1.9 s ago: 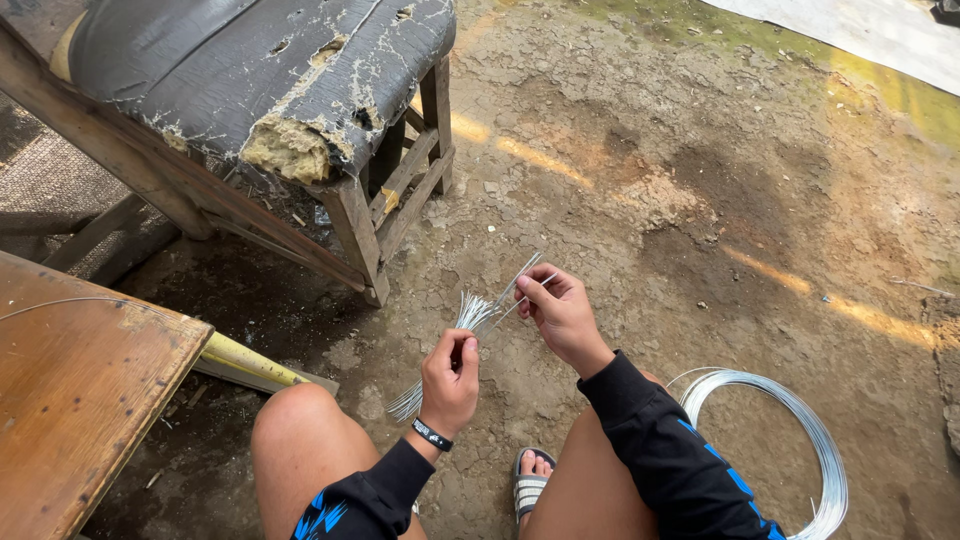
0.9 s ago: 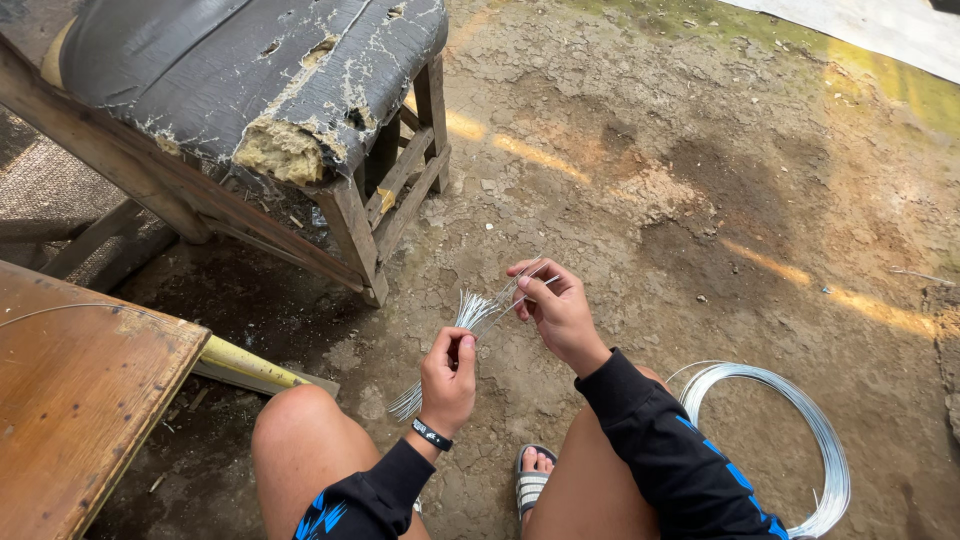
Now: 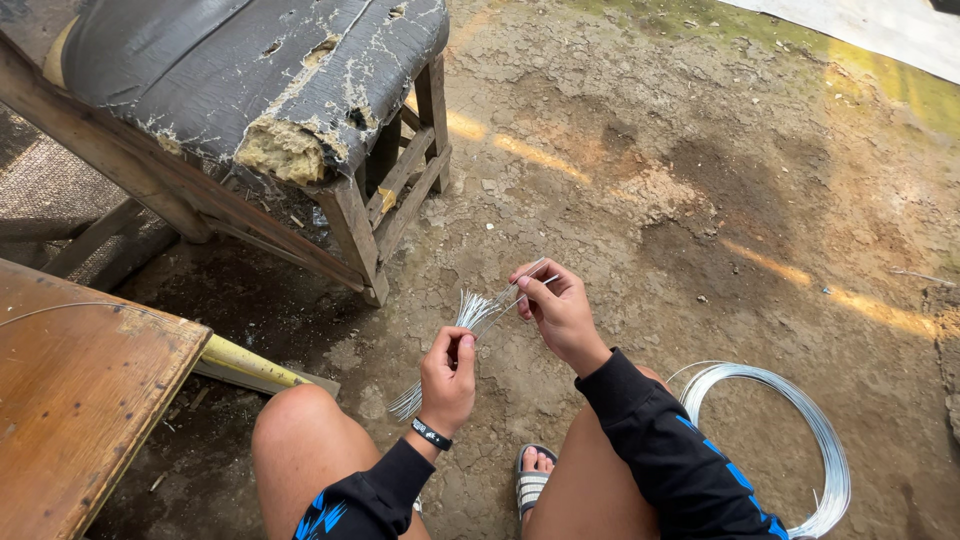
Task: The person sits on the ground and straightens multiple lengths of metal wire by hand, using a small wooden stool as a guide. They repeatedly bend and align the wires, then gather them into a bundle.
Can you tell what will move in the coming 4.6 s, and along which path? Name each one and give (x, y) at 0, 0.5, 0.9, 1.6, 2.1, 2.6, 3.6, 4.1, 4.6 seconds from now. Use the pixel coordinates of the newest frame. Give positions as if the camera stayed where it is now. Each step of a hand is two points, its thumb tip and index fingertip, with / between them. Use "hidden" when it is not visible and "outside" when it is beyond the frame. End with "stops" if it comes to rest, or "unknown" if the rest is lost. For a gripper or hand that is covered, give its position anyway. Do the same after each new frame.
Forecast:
large bundle of cut wires: (446, 355) (444, 356) (438, 353) (440, 328) (440, 328) (440, 328) (451, 322) (556, 295) (556, 295)
left hand: (470, 338)/(474, 341) (471, 339)/(474, 343) (479, 338)/(480, 343) (508, 326)/(503, 319) (505, 330)/(504, 324) (480, 334)/(482, 337) (444, 348)/(438, 342) (564, 375)/(563, 369) (565, 356)/(566, 348)
right hand: (523, 279)/(519, 281) (522, 278)/(518, 278) (500, 295)/(491, 299) (503, 287)/(498, 296) (503, 296)/(498, 300) (512, 342)/(518, 344) (528, 410)/(533, 400) (787, 421)/(799, 410) outside

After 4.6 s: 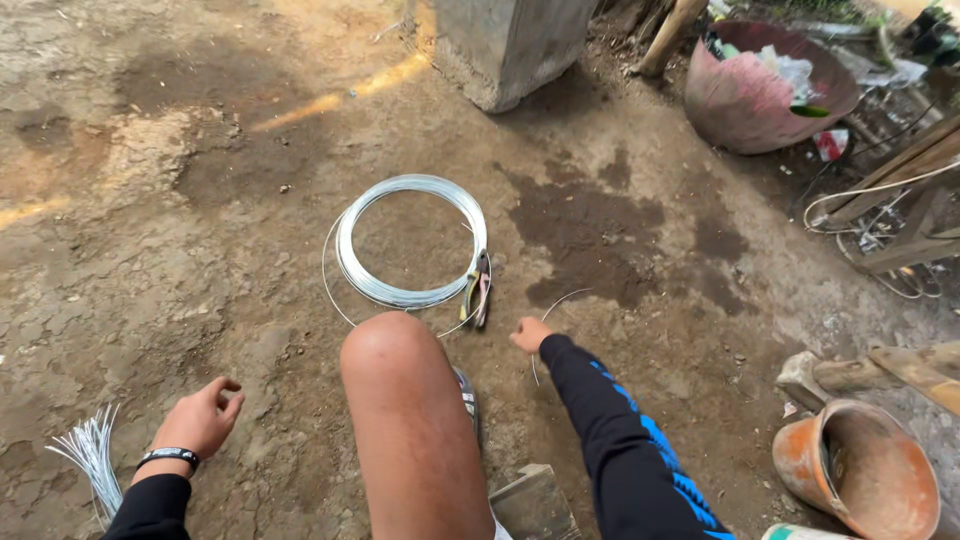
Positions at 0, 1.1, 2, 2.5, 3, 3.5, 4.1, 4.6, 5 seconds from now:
single curved piece of wire: (545, 318) (535, 328) (480, 209) (412, 252) (419, 267) (381, 260) (336, 280) (319, 272) (367, 294)
coil of silver wire: (411, 241) (389, 264) (370, 247) (376, 253) (375, 255) (382, 251) (380, 251) (385, 251) (374, 249)
left hand: (242, 393)/(236, 386) (445, 368)/(439, 356) (405, 276)/(413, 273) (388, 311)/(399, 308) (397, 316)/(409, 313) (381, 293)/(391, 283) (328, 258)/(341, 253) (306, 246)/(310, 243) (367, 286)/(364, 268)
right hand: (506, 333)/(515, 330) (517, 376)/(522, 376) (487, 236)/(487, 241) (409, 285)/(406, 286) (416, 281)/(413, 283) (387, 329)/(386, 332) (375, 371)/(381, 367) (376, 377)/(382, 376) (380, 333)/(370, 326)

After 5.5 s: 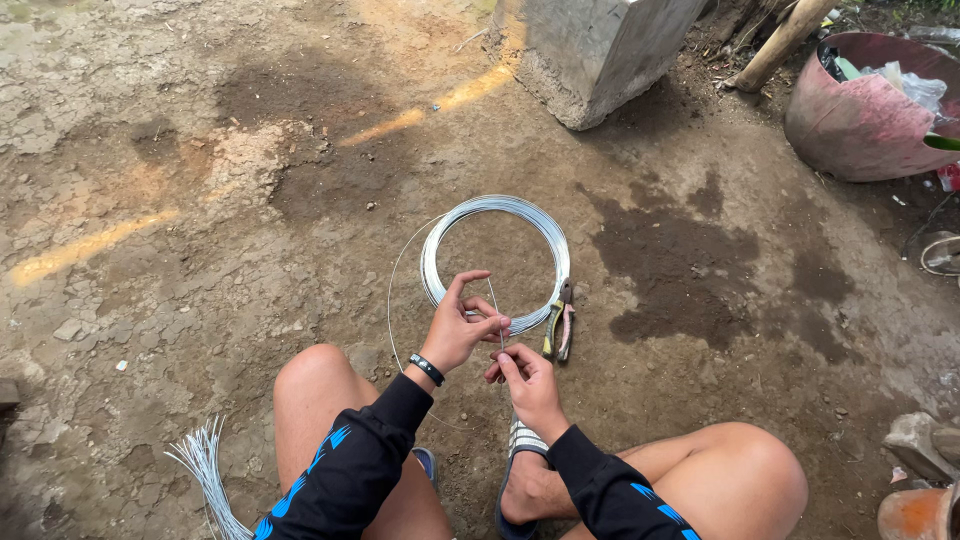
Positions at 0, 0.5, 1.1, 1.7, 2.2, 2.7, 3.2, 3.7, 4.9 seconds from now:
single curved piece of wire: (499, 330) (503, 334) (504, 338) (502, 339) (491, 330) (486, 328) (534, 330) (585, 304) (521, 381)
left hand: (504, 320)/(489, 275) (503, 316)/(494, 284) (497, 307)/(495, 286) (493, 306)/(496, 294) (478, 292)/(481, 285) (475, 289)/(479, 281) (517, 354)/(522, 352) (522, 365)/(523, 355) (511, 392)/(513, 387)
right hand: (501, 357)/(492, 361) (505, 352)/(493, 355) (506, 351)/(496, 356) (502, 353)/(493, 358) (495, 365)/(493, 361) (494, 366)/(488, 363) (546, 318)/(542, 316) (594, 298)/(591, 298) (524, 386)/(533, 387)

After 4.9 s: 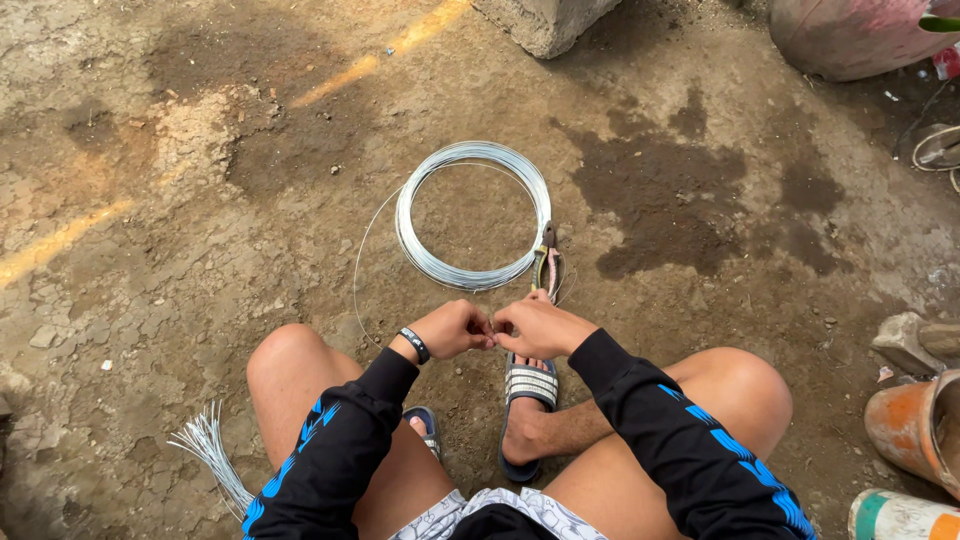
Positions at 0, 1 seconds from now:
single curved piece of wire: (497, 333) (415, 305)
left hand: (488, 345)/(490, 340) (456, 332)/(454, 317)
right hand: (499, 338)/(509, 338) (485, 325)/(481, 327)

